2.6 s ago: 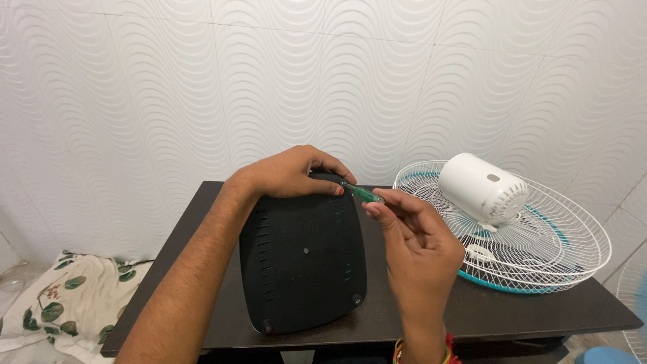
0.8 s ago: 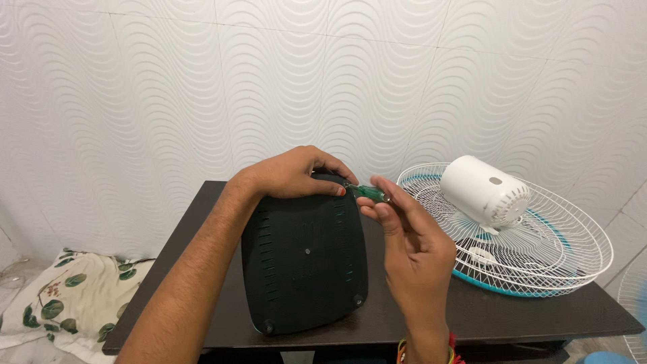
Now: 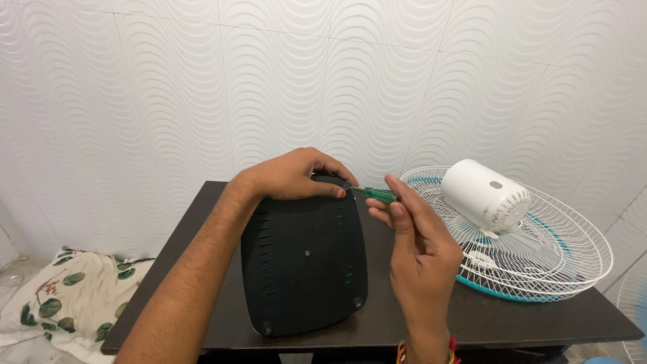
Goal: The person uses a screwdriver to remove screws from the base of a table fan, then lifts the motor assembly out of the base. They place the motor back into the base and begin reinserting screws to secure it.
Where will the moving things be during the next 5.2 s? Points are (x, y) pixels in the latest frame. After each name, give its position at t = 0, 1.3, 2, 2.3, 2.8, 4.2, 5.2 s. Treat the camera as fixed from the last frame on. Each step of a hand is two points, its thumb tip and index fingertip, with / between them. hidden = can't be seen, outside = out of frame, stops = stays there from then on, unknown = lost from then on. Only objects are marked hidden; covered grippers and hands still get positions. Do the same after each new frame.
green-handled screwdriver: (376, 194) (362, 200) (378, 196) (376, 196) (373, 196) (368, 188) (366, 187)
right hand: (393, 206)/(393, 182) (361, 213)/(374, 193) (386, 205)/(391, 182) (381, 206)/(384, 185) (379, 207)/(380, 184) (371, 199)/(374, 188) (363, 198)/(394, 196)

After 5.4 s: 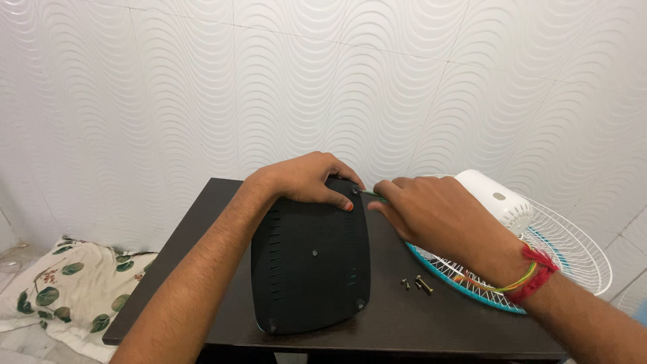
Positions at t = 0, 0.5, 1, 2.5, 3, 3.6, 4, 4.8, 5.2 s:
right hand: (373, 211)/(386, 199) (379, 206)/(374, 193) (367, 198)/(375, 194) (372, 197)/(393, 205) (377, 189)/(382, 189) (387, 188)/(389, 186) (379, 190)/(383, 182) (385, 192)/(396, 195) (375, 190)/(395, 192)

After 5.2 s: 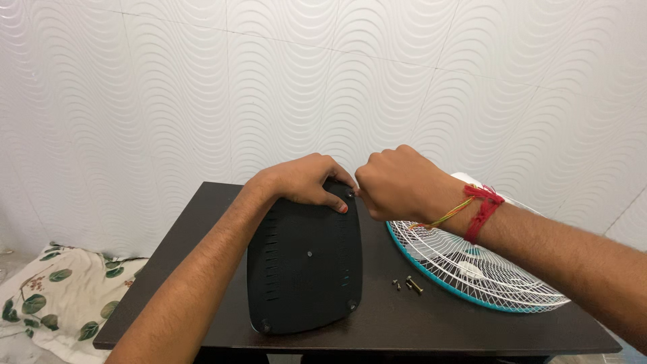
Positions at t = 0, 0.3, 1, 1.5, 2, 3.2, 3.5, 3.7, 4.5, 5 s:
green-handled screwdriver: hidden hidden hidden hidden hidden hidden hidden hidden (360, 197) (384, 198)
left hand: (342, 215)/(352, 193) (344, 215)/(354, 192) (345, 214)/(352, 191) (343, 216)/(353, 192) (344, 215)/(353, 194) (344, 215)/(353, 192) (342, 215)/(352, 192) (343, 214)/(351, 194) (348, 213)/(355, 193) (338, 197)/(350, 189)
right hand: (367, 192)/(388, 193) (369, 193)/(380, 195) (381, 203)/(375, 196) (376, 201)/(379, 194) (371, 198)/(373, 196) (376, 199)/(381, 198) (367, 199)/(387, 205) (363, 195)/(377, 201) (362, 198)/(373, 215) (362, 203)/(373, 206)

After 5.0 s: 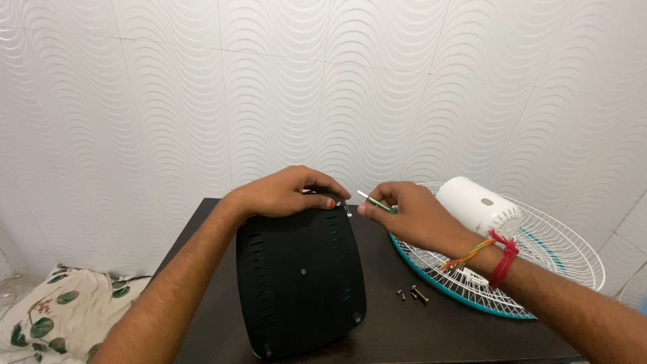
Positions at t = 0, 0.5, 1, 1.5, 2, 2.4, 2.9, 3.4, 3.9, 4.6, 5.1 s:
teal fan base with black underside: (302, 273) (293, 282) (292, 283) (297, 282) (293, 286) (286, 291) (279, 291) (260, 295) (237, 272) (223, 272) (220, 270)
green-handled screwdriver: (380, 204) (362, 235) (361, 238) (370, 242) (367, 244) (365, 252) (363, 255) (365, 258) (388, 237) (382, 242) (378, 246)
left hand: (334, 205)/(346, 197) (321, 200)/(338, 199) (320, 197)/(336, 193) (277, 180)/(281, 152) (254, 254)/(264, 281) (249, 256)/(252, 294) (237, 253)/(251, 286) (226, 248)/(227, 288) (229, 213)/(221, 240) (249, 256)/(242, 223) (245, 282)/(242, 232)
right hand: (358, 211)/(370, 213) (337, 245)/(346, 243) (334, 256)/(358, 264) (342, 259)/(372, 268) (341, 264)/(372, 271) (337, 275)/(362, 280) (335, 277)/(356, 281) (337, 265)/(348, 276) (366, 249)/(370, 244) (366, 255)/(370, 248) (364, 261)/(371, 256)

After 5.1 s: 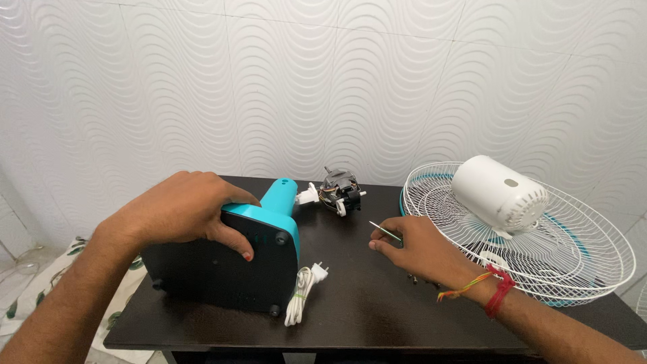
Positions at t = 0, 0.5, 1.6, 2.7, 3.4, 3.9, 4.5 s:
teal fan base with black underside: (224, 253) (225, 255) (229, 255) (231, 257) (267, 235) (268, 246) (271, 252)
green-handled screwdriver: (387, 233) (366, 183) hidden hidden hidden hidden hidden
metal fan motor with white bracket: (341, 191) (341, 191) (336, 188) (333, 189) (362, 105) (357, 66) (351, 61)
left hand: (250, 266)/(247, 215) (256, 272)/(256, 218) (262, 273)/(261, 218) (260, 278)/(263, 214) (268, 272)/(276, 229) (282, 311)/(282, 260) (300, 335)/(305, 284)
right hand: (373, 247)/(380, 242) (341, 190)/(374, 181) (328, 203)/(355, 187) (328, 201)/(352, 196) (364, 122)/(384, 111) (368, 88)/(392, 61) (356, 90)/(379, 40)

